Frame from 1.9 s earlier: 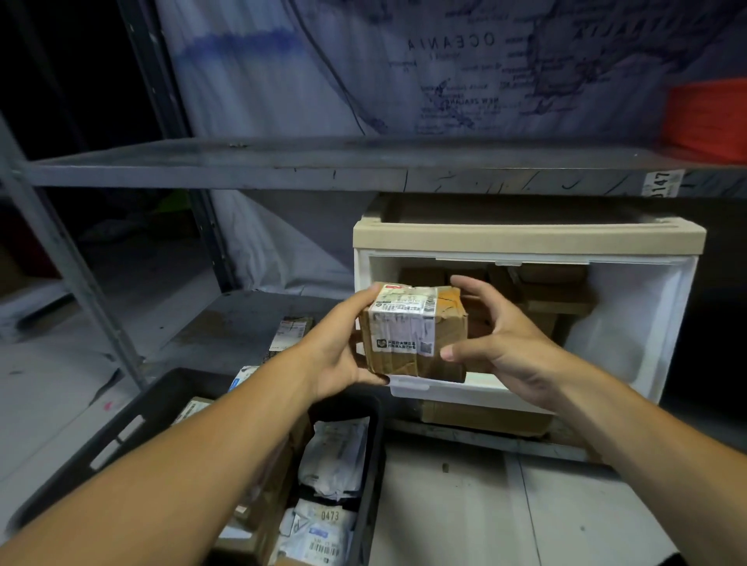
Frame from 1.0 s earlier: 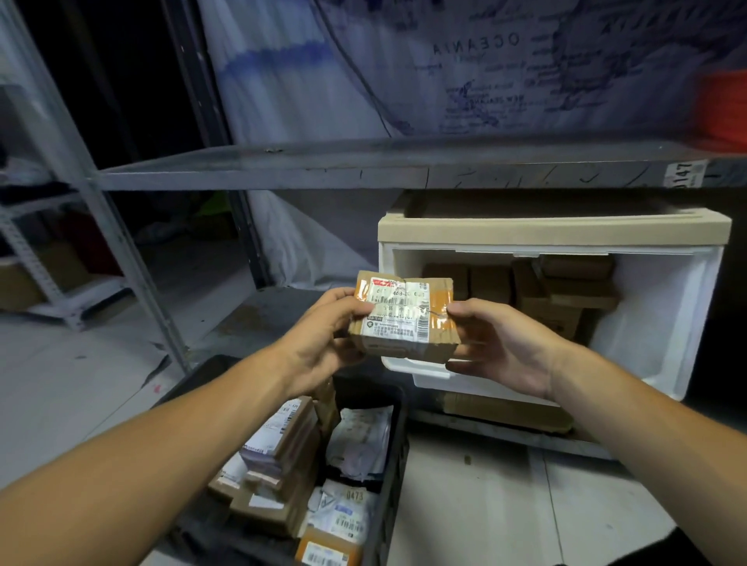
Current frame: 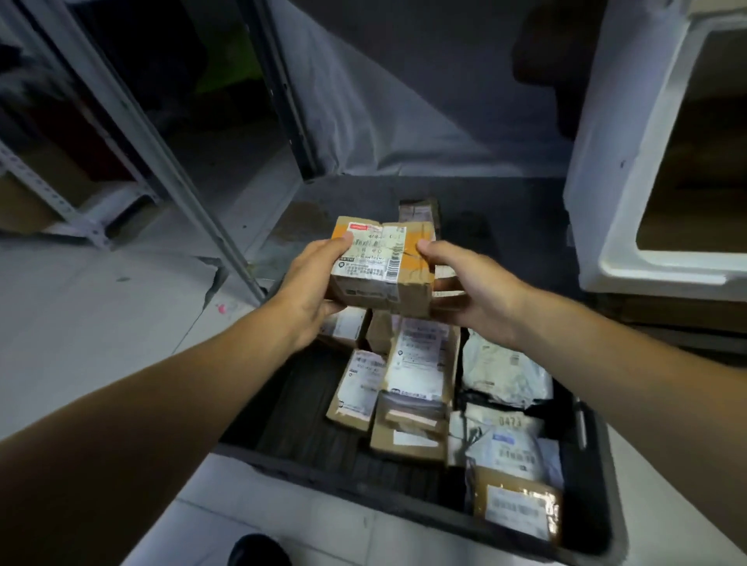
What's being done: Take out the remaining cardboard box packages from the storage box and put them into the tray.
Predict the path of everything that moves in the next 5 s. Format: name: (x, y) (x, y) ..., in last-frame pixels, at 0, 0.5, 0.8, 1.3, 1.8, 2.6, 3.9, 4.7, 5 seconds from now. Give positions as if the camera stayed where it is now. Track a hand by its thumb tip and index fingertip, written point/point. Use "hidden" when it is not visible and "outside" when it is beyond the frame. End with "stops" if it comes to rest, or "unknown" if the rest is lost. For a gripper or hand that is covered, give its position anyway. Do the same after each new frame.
small cardboard box with orange tape: (383, 265) (288, 297) (284, 337) (298, 353) (306, 358) (271, 387) hidden hidden hidden
left hand: (351, 236)/(356, 241) (285, 271)/(294, 277) (273, 309)/(282, 319) (278, 340)/(286, 335) (291, 360)/(294, 337) (360, 305)/(362, 231) outside outside outside
right hand: (415, 246)/(404, 260) (322, 278)/(333, 289) (319, 325)/(316, 333) (318, 360)/(319, 351) (328, 364)/(325, 351) (419, 341)/(436, 259) outside outside outside

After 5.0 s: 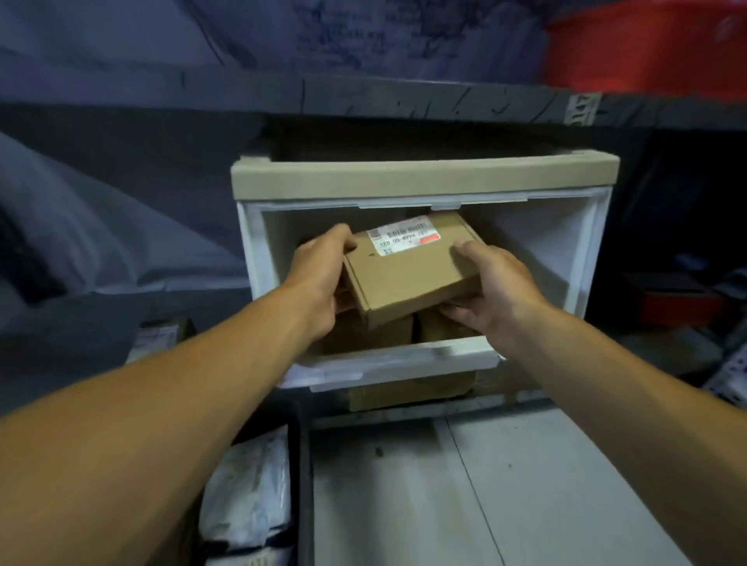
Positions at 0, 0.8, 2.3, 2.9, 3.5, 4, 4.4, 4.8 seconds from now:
short flat cardboard mailer box: (411, 266) (292, 331) (272, 338) (207, 347) (299, 356) (222, 346) (222, 360) (242, 380)
left hand: (356, 241)/(367, 241) (278, 331)/(260, 294) (210, 272)/(218, 272) (201, 293)/(248, 318) (198, 292)/(256, 289) (185, 321)/(218, 286) (172, 278)/(219, 330) (200, 344)/(210, 332)
right hand: (452, 246)/(465, 246) (357, 349)/(368, 329) (368, 324)/(396, 291) (373, 303)/(369, 289) (395, 310)/(394, 339) (391, 399)/(362, 284) (334, 355)/(353, 305) (346, 332)/(355, 355)

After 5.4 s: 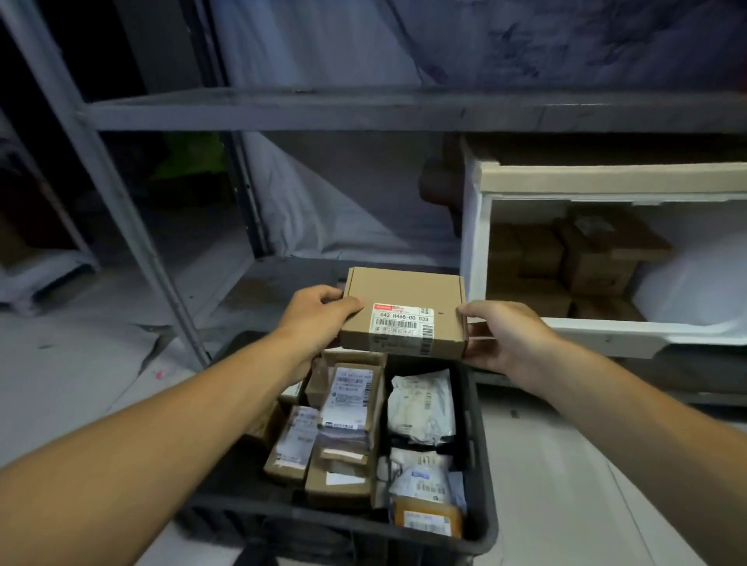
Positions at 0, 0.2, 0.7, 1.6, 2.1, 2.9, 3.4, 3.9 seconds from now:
short flat cardboard mailer box: (404, 310) (348, 322) (247, 363) (267, 363) (267, 363) (249, 359) hidden hidden
left hand: (360, 298)/(359, 300) (311, 314)/(311, 317) (228, 359)/(226, 357) (246, 380)/(249, 361) (251, 381)/(252, 367) (304, 320)/(305, 265) (532, 312)/(533, 248) (572, 282)/(567, 243)
right hand: (458, 308)/(452, 313) (402, 322)/(399, 326) (285, 374)/(280, 371) (284, 387)/(293, 373) (278, 389)/(290, 374) (333, 332)/(345, 277) (578, 330)/(609, 272) (614, 288)/(636, 252)

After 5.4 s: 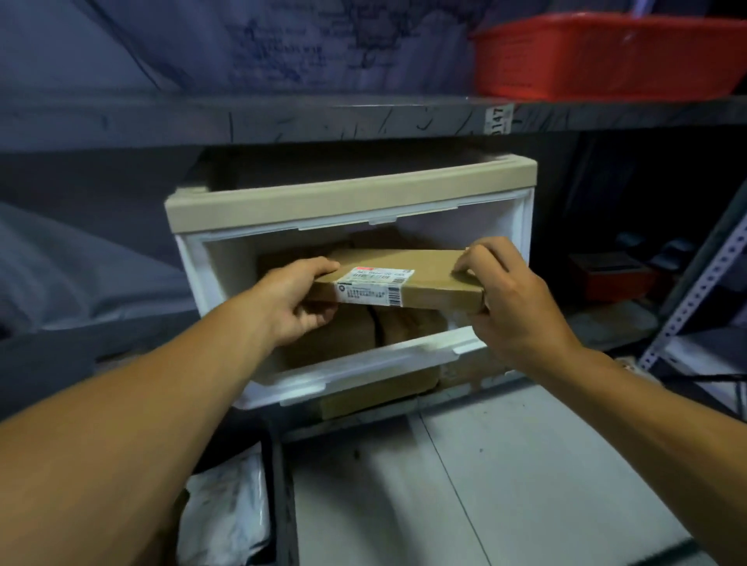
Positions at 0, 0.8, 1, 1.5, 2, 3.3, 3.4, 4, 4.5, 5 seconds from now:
long flat cardboard mailer box: (399, 279) (260, 351) (276, 361) (283, 351) (297, 364) (300, 389) (294, 391) (14, 494) outside outside
left hand: (340, 265)/(341, 272) (151, 372)/(176, 365) (142, 380)/(151, 334) (170, 363)/(183, 344) (172, 345)/(182, 321) (171, 372)/(163, 384) (151, 382)/(151, 379) outside outside outside
right hand: (458, 315)/(453, 274) (327, 349)/(341, 322) (335, 346)/(336, 323) (386, 292)/(364, 358) (401, 357)/(380, 285) (373, 358)/(370, 357) (371, 367)/(374, 362) (123, 472)/(130, 445) outside outside

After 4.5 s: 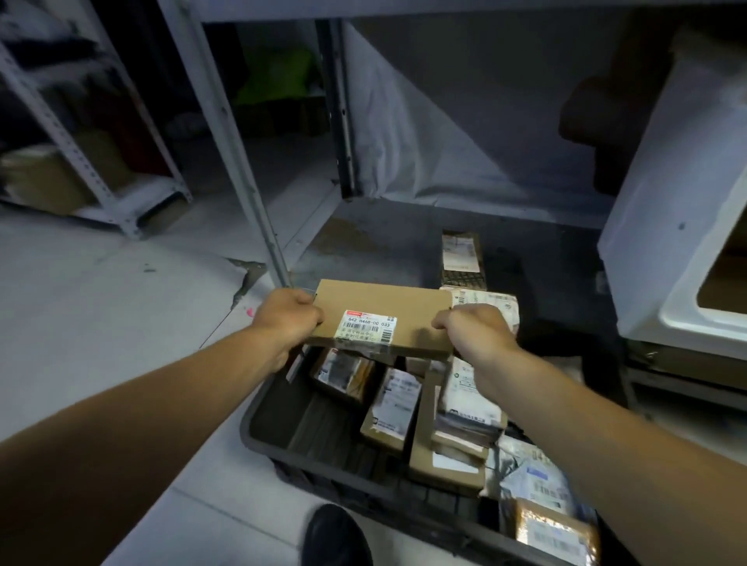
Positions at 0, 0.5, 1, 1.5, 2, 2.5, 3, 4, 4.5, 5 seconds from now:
long flat cardboard mailer box: (381, 317) (368, 319) (377, 321) (376, 320) (397, 322) stops
left hand: (317, 319)/(328, 310) (332, 335)/(327, 312) (346, 338)/(347, 320) (351, 336)/(353, 319) (372, 310)/(374, 255) (581, 291)/(569, 212) outside outside outside outside
right hand: (435, 321)/(435, 322) (385, 337)/(401, 331) (379, 353)/(400, 338) (377, 352)/(396, 331) (390, 330)/(402, 270) (647, 331)/(681, 240) outside outside outside outside

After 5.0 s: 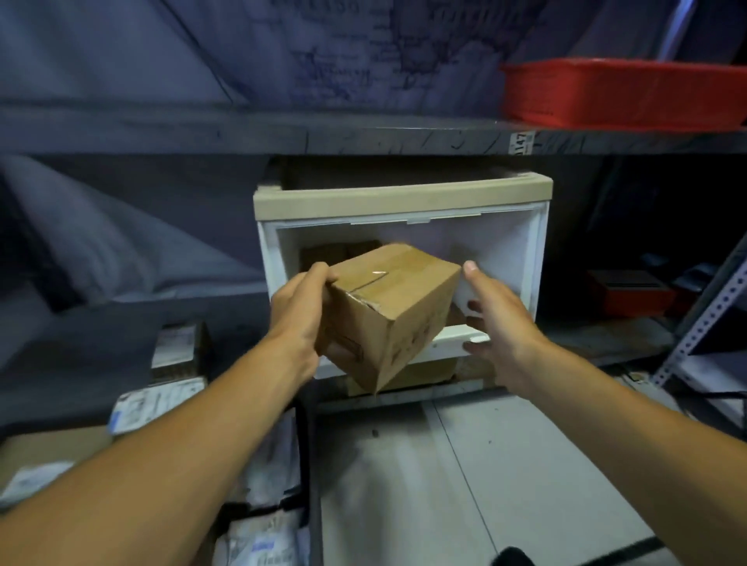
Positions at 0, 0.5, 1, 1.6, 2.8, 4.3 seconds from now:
larger cardboard box with printed handling symbols: (386, 315) (323, 338) (339, 344) (320, 329) (326, 335) (341, 356)
left hand: (337, 271)/(337, 281) (239, 276)/(250, 294) (261, 281)/(287, 277) (258, 285)/(285, 317) (242, 339)/(277, 315) (285, 295)/(309, 304)
right hand: (464, 260)/(459, 277) (385, 295)/(367, 317) (403, 296)/(370, 343) (371, 318)/(375, 273) (395, 308)/(379, 324) (373, 313)/(361, 352)

